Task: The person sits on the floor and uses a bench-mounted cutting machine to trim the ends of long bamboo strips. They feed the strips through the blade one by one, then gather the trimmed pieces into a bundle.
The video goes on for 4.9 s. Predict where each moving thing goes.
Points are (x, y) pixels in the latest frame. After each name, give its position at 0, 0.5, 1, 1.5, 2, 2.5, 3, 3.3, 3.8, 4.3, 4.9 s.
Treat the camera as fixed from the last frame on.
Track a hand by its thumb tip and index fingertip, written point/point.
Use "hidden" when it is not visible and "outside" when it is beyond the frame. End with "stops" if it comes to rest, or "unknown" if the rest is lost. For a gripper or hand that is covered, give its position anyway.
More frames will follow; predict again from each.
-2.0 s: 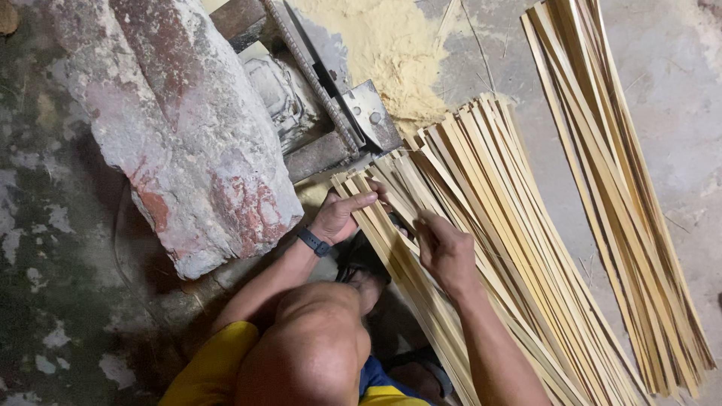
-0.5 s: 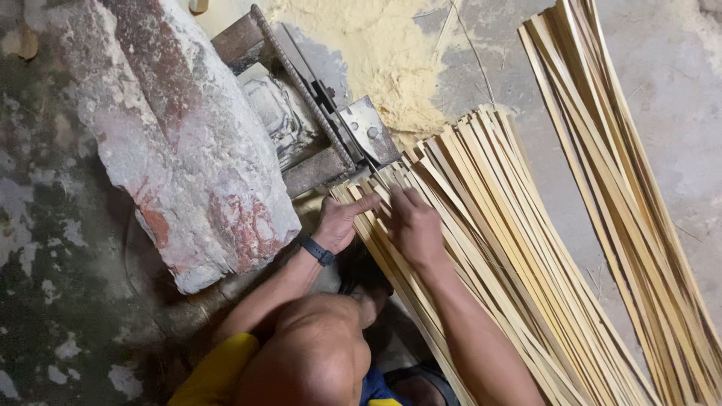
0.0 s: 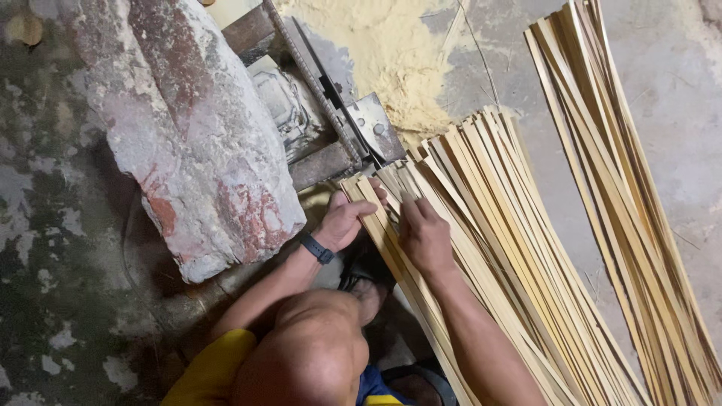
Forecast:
right hand: (405, 213)/(402, 196) (413, 230)/(416, 212) (410, 226)/(407, 215) (393, 197)/(392, 182) (399, 213)/(398, 189) (416, 231)/(416, 214) (391, 203)/(390, 189) (411, 233)/(416, 215) (412, 233)/(407, 214) (398, 205)/(395, 186) (392, 207)/(392, 183)

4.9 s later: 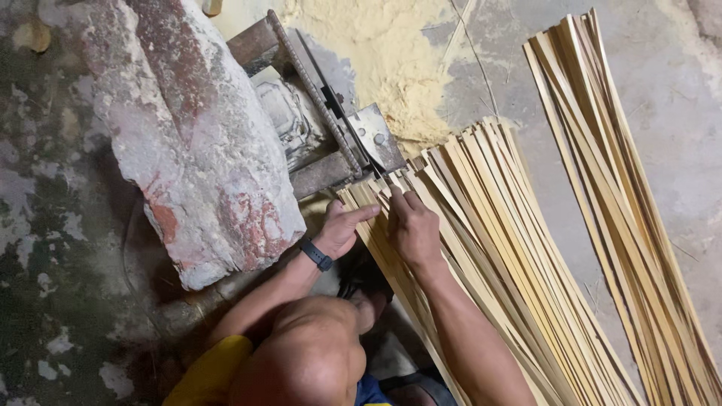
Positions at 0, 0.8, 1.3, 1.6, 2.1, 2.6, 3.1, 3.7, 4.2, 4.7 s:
right hand: (392, 214)/(392, 191) (397, 210)/(396, 195) (403, 243)/(407, 224) (402, 220)/(399, 201) (400, 233)/(407, 210) (380, 201)/(381, 191) (389, 209)/(390, 202) (413, 234)/(405, 221) (402, 224)/(402, 196) (407, 223)/(405, 201)

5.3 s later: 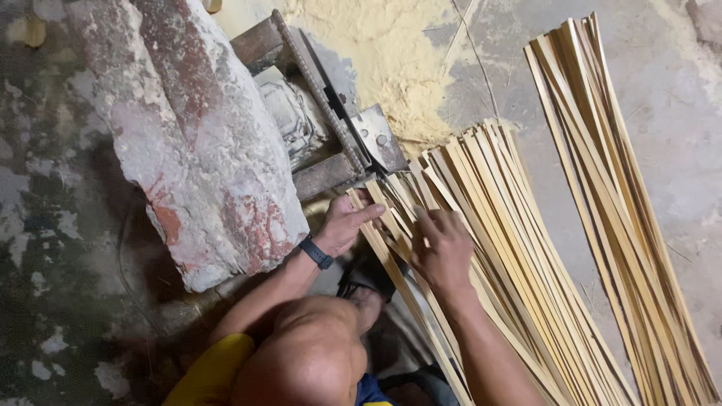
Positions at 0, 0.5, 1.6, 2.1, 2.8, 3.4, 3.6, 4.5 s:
left hand: (381, 209)/(378, 199) (378, 207)/(380, 199) (371, 203)/(373, 196) (374, 210)/(377, 201) (374, 229)/(382, 209) (382, 216)/(385, 204) (377, 214)/(383, 202) (373, 206)/(380, 198)
right hand: (414, 228)/(412, 206) (412, 233)/(409, 217) (413, 228)/(408, 212) (393, 213)/(396, 192) (388, 215)/(393, 200) (412, 235)/(407, 219) (401, 211)/(398, 194) (392, 208)/(390, 187)

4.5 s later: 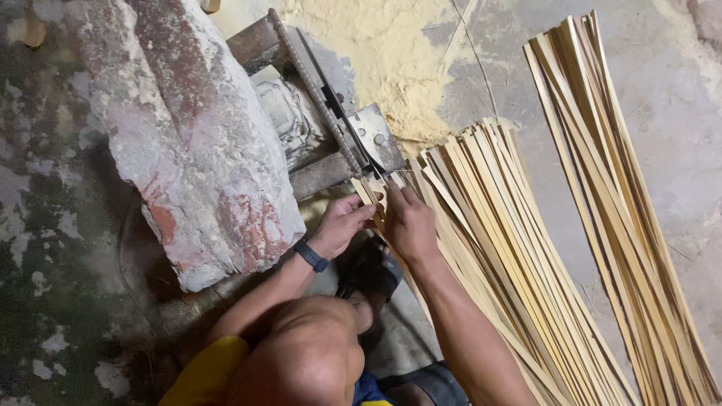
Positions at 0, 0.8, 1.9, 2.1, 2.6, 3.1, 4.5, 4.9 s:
bundle of long tan bamboo strips: (618, 215) (618, 215) (618, 215) (618, 215) (618, 215) (612, 239) (554, 299) (459, 347)
left hand: (371, 207)/(379, 199) (378, 211)/(386, 202) (366, 219)/(361, 218) (378, 224)/(375, 228) (420, 216)/(415, 218) (416, 252)/(409, 242) (433, 268)/(454, 230) (370, 255)/(412, 242)
right hand: (390, 208)/(388, 188) (393, 217)/(398, 212) (428, 249)/(435, 227) (450, 301)/(476, 262) (476, 311)/(518, 273) (595, 239)/(682, 202) outside/(629, 369) outside/(485, 390)

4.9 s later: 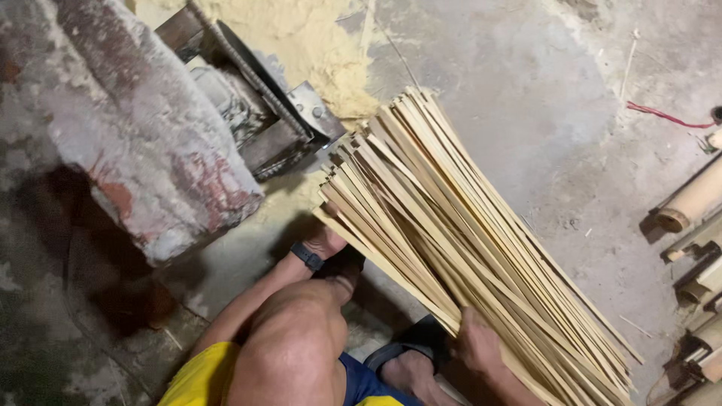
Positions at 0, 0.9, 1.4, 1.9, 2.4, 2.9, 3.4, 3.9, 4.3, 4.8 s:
bundle of long tan bamboo strips: (434, 295) (386, 260) (384, 255) (374, 250) stops
left hand: (330, 204)/(366, 191) (330, 189)/(339, 184) (324, 179)/(324, 170) (323, 184)/(337, 178) (327, 181)/(332, 180) (324, 179)/(332, 179) (325, 176)/(329, 176) (328, 175)/(331, 175) (325, 177)/(329, 177) (324, 179)/(327, 180)
right hand: (449, 339)/(462, 317) (378, 215)/(374, 215) (456, 157)/(455, 144) (365, 178)/(354, 158) (366, 175)/(362, 164) (369, 200)/(367, 196) (348, 163)/(346, 167) (364, 189)/(367, 181) (365, 199)/(366, 193) (347, 163)/(340, 147)

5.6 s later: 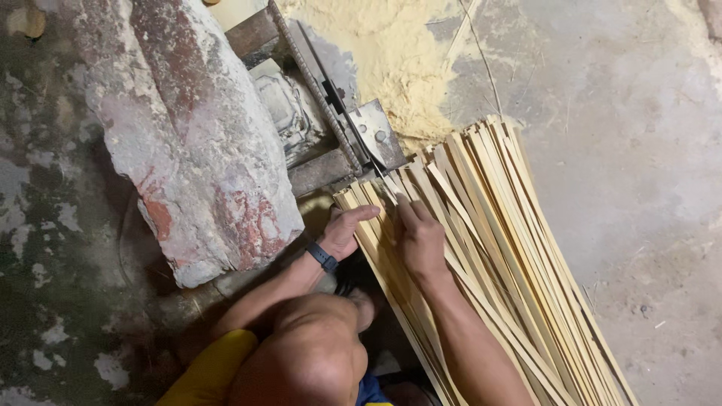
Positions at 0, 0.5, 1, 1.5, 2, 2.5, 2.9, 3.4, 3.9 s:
right hand: (400, 216)/(399, 195) (412, 246)/(414, 231) (389, 218)/(393, 188) (408, 250)/(406, 241) (396, 211)/(393, 190) (410, 244)/(408, 229) (384, 207)/(386, 187) (403, 262)/(413, 241) (399, 260)/(402, 254)

